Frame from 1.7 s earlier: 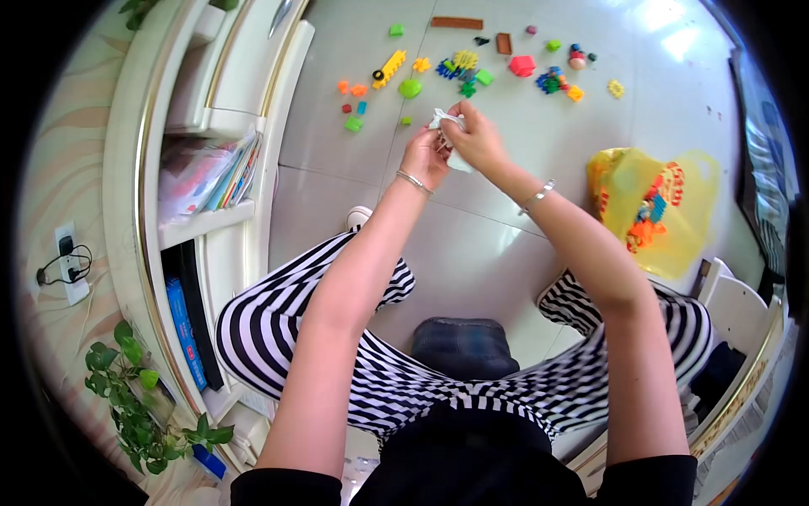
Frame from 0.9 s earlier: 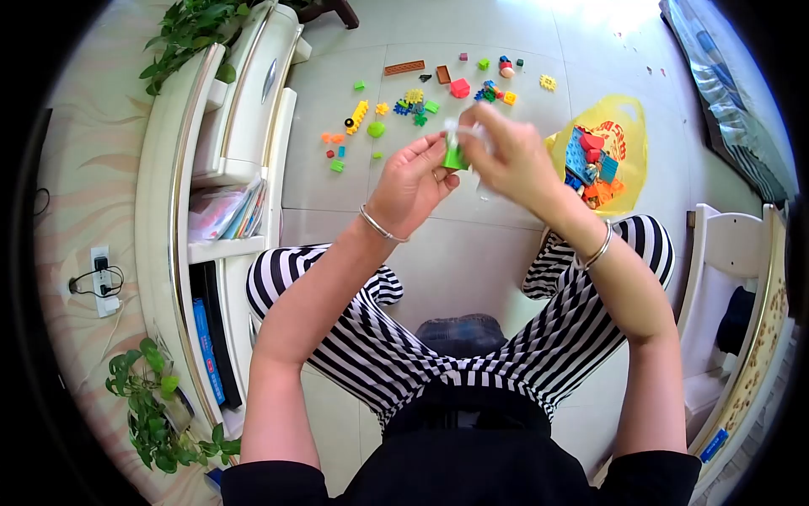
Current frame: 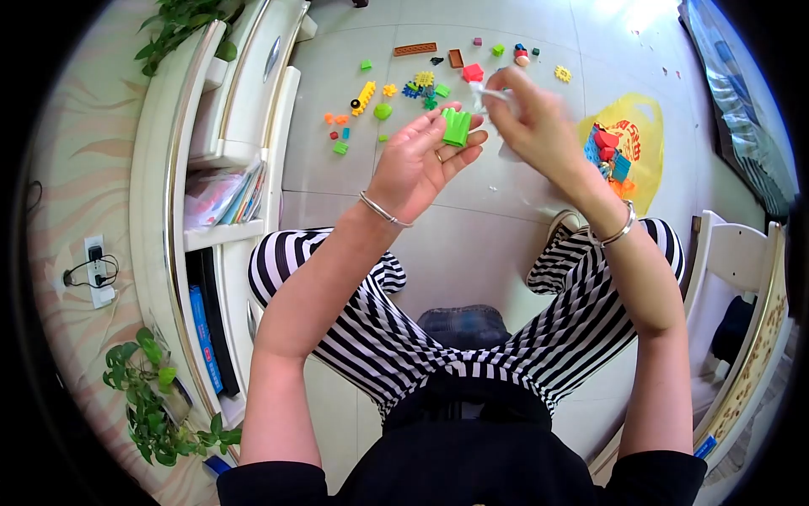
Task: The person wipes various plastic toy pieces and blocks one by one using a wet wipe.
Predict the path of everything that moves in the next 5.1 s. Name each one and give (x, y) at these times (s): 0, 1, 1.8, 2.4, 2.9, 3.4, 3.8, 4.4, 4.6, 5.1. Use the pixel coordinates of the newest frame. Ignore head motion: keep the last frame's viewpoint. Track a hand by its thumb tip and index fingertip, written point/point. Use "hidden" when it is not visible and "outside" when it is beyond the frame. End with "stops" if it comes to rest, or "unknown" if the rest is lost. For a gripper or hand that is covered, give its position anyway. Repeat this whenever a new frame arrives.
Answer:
white wet wipe: (487, 95) (478, 116) (477, 104) (482, 103) (467, 120) (485, 112) (486, 95) (476, 104) (499, 95) (497, 99)
green curved toy block: (455, 126) (460, 133) (462, 137) (454, 125) (438, 110) (452, 124) (460, 136) (460, 137) (465, 138) (450, 117)
left hand: (440, 114)/(462, 106) (464, 143)/(461, 117) (448, 115)/(474, 118) (435, 106)/(457, 108) (416, 97)/(434, 103) (434, 110)/(450, 99) (444, 126)/(451, 106) (463, 144)/(454, 115) (465, 147)/(456, 113) (439, 124)/(445, 101)
right hand: (491, 105)/(496, 92) (480, 123)/(480, 113) (477, 113)/(481, 101) (486, 111)/(490, 99) (473, 126)/(473, 114) (478, 107)/(475, 97) (477, 101)/(483, 91) (482, 112)/(484, 100) (492, 100)/(493, 88) (486, 102)/(487, 94)

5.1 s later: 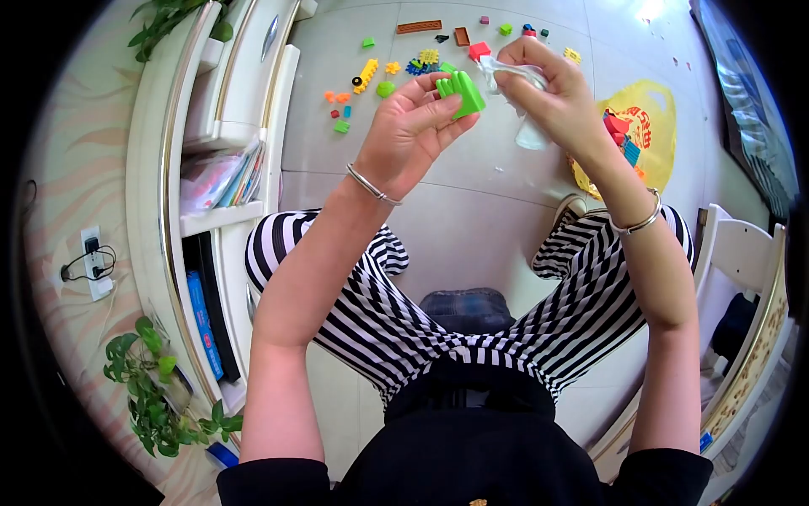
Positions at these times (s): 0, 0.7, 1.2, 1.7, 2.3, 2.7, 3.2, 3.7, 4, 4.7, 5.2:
white wet wipe: (513, 76) (483, 115) (489, 110) (534, 142) (668, 192) (663, 183) (580, 143) (396, 108) (360, 121) (406, 107) (511, 117)
green curved toy block: (461, 94) (453, 105) (460, 105) (512, 118) (657, 161) (654, 163) hidden hidden hidden hidden hidden
green curved toy block: (341, 126) (341, 126) (341, 126) (341, 126) (341, 126) (341, 126) (341, 126) (341, 126) (341, 126) (380, 107) (472, 119)
left hand: (449, 100)/(456, 76) (443, 87)/(458, 77) (445, 86)/(470, 81) (495, 96)/(521, 100) (660, 143)/(666, 156) (662, 143)/(658, 155) (566, 118)/(566, 117) (382, 120)/(383, 117) (344, 132)/(338, 134) (381, 106)/(376, 104) (466, 117)/(478, 110)
right hand: (502, 79)/(502, 71) (487, 112)/(486, 97) (492, 116)/(486, 101) (543, 146)/(542, 130) (680, 168)/(669, 170) (672, 160)/(661, 158) (584, 115)/(571, 118) (388, 107)/(390, 106) (355, 116)/(356, 119) (399, 102)/(401, 104) (498, 112)/(504, 102)

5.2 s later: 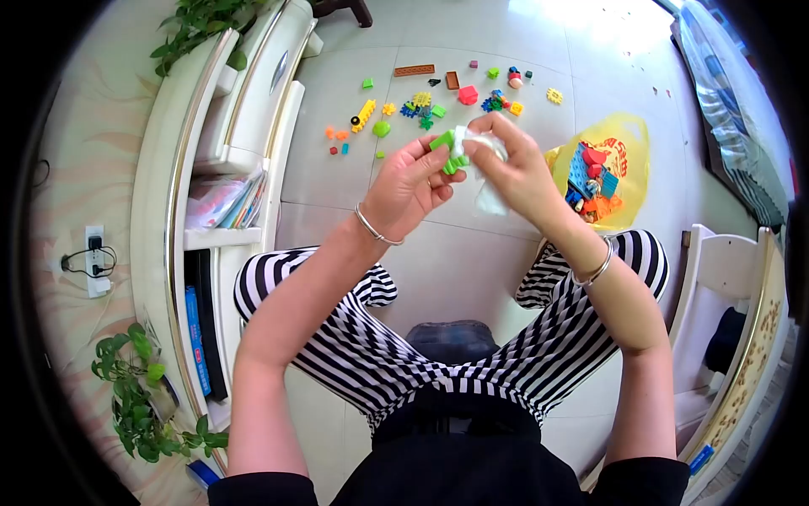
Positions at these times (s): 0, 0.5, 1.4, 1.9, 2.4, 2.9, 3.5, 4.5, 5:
white wet wipe: (478, 147) (484, 136) (465, 163) (489, 137) (471, 136) (452, 136) (476, 129) (471, 131) (484, 114)
green curved toy block: (447, 151) (456, 149) (446, 138) (448, 132) (444, 132) (438, 135) (444, 134) (443, 123) (458, 134)
left hand: (441, 149)/(453, 143) (455, 148)/(454, 137) (441, 140)/(455, 130) (447, 138)/(451, 134) (454, 142)/(449, 125) (443, 140)/(446, 134) (433, 133)/(441, 125) (447, 133)/(467, 128) (452, 145)/(466, 134)
right hand: (467, 142)/(473, 135) (478, 137)/(483, 126) (465, 172)/(465, 156) (479, 135)/(483, 124) (473, 131)/(477, 121) (460, 140)/(464, 125) (467, 121)/(474, 114) (471, 127)/(474, 121) (479, 115)/(482, 105)

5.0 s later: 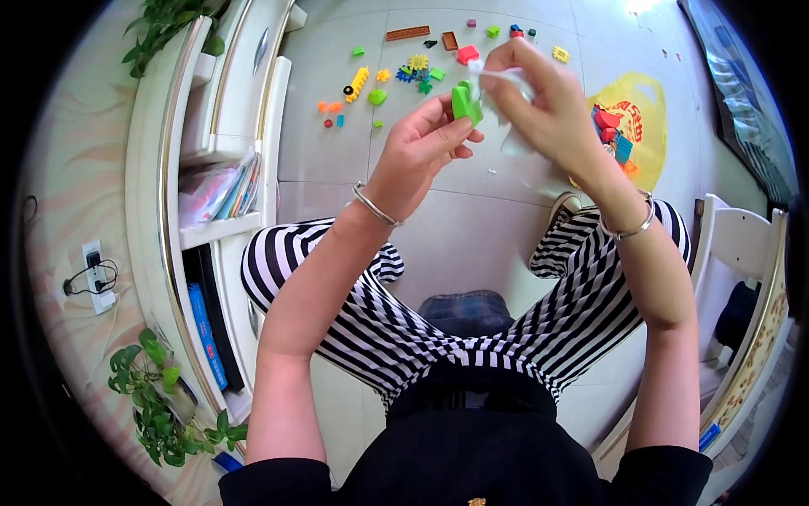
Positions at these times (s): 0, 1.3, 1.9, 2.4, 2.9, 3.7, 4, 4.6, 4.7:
white wet wipe: (497, 80) (499, 97) (488, 88) (471, 125) (490, 81) (487, 98) (474, 113) (558, 162) (580, 162)
green curved toy block: (466, 104) (462, 116) (460, 128) (439, 127) (448, 109) (453, 105) (440, 101) (519, 137) (542, 141)
left hand: (461, 118)/(475, 102) (469, 140)/(462, 103) (469, 146)/(456, 115) (458, 136)/(451, 106) (452, 118)/(445, 94) (436, 105)/(453, 95) (428, 103)/(445, 92) (506, 133)/(515, 123) (530, 138)/(537, 129)
right hand: (491, 81)/(493, 69) (490, 89)/(491, 85) (486, 94)/(490, 83) (465, 126)/(470, 115) (486, 84)/(495, 74) (470, 90)/(474, 82) (467, 121)/(471, 104) (555, 168)/(556, 158) (575, 167)/(575, 159)

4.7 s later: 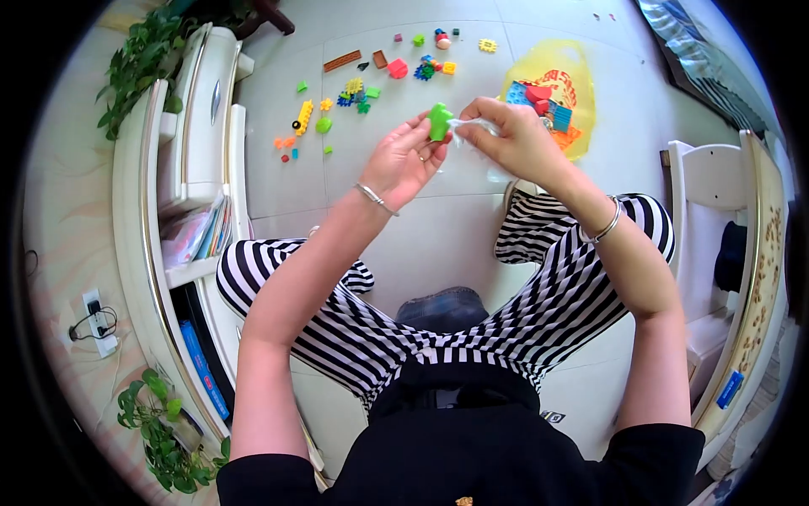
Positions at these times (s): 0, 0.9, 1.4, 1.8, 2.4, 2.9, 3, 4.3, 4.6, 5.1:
white wet wipe: (469, 128) (536, 112) (429, 115) (386, 130) (348, 149) (361, 167) (359, 168) (369, 131) (375, 117) (375, 114)
small lime green block: (327, 151) (327, 151) (327, 151) (327, 151) (327, 151) (327, 151) (327, 151) (354, 135) (351, 127) (349, 122)
left hand: (423, 123)/(433, 113) (521, 98)/(522, 101) (399, 111)/(402, 111) (361, 126)/(365, 123) (341, 149)/(343, 145) (334, 170)/(330, 167) (330, 169)/(325, 164) (343, 137)/(351, 128) (346, 127)/(350, 117) (337, 127)/(349, 115)
right hand: (463, 133)/(465, 126) (547, 98)/(538, 106) (429, 94)/(436, 101) (375, 124)/(388, 116) (356, 157)/(356, 148) (357, 159)/(365, 164) (357, 162)/(365, 167) (360, 126)/(370, 115) (365, 114)/(375, 103) (367, 102)/(376, 92)

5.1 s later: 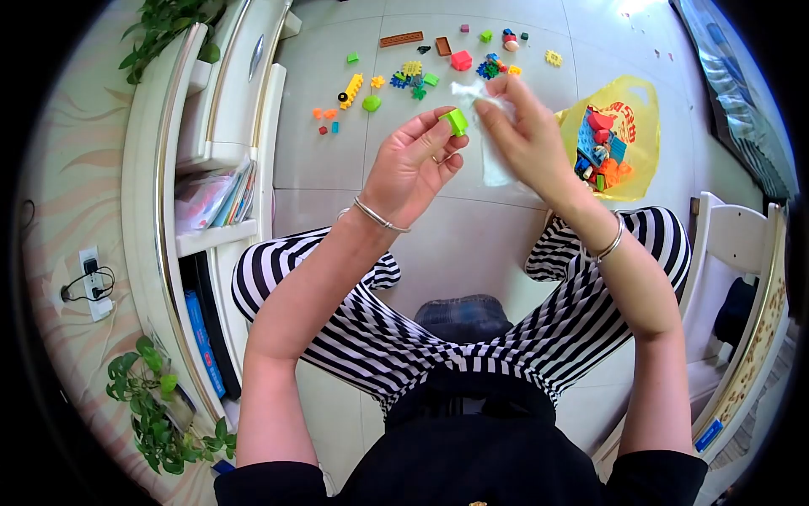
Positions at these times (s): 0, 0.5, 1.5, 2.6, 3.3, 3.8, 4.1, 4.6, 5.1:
white wet wipe: (484, 120) (475, 123) (493, 103) (467, 122) (440, 120) (454, 110) (456, 137) (459, 139) (463, 122)
small lime green block: (455, 121) (454, 123) (450, 116) (446, 124) (413, 108) (432, 116) (416, 104) (427, 105) (433, 111)
left hand: (440, 124)/(453, 112) (445, 125)/(457, 109) (451, 133)/(452, 110) (435, 124)/(446, 112) (408, 114)/(415, 106) (416, 118)/(427, 109) (409, 111)/(415, 101) (418, 114)/(423, 103) (426, 115)/(443, 110)
right hand: (479, 105)/(489, 96) (468, 119)/(478, 105) (484, 90)/(490, 79) (465, 111)/(473, 96) (452, 129)/(458, 118) (458, 112)/(461, 99) (443, 127)/(447, 115) (448, 121)/(453, 109) (457, 115)/(464, 105)

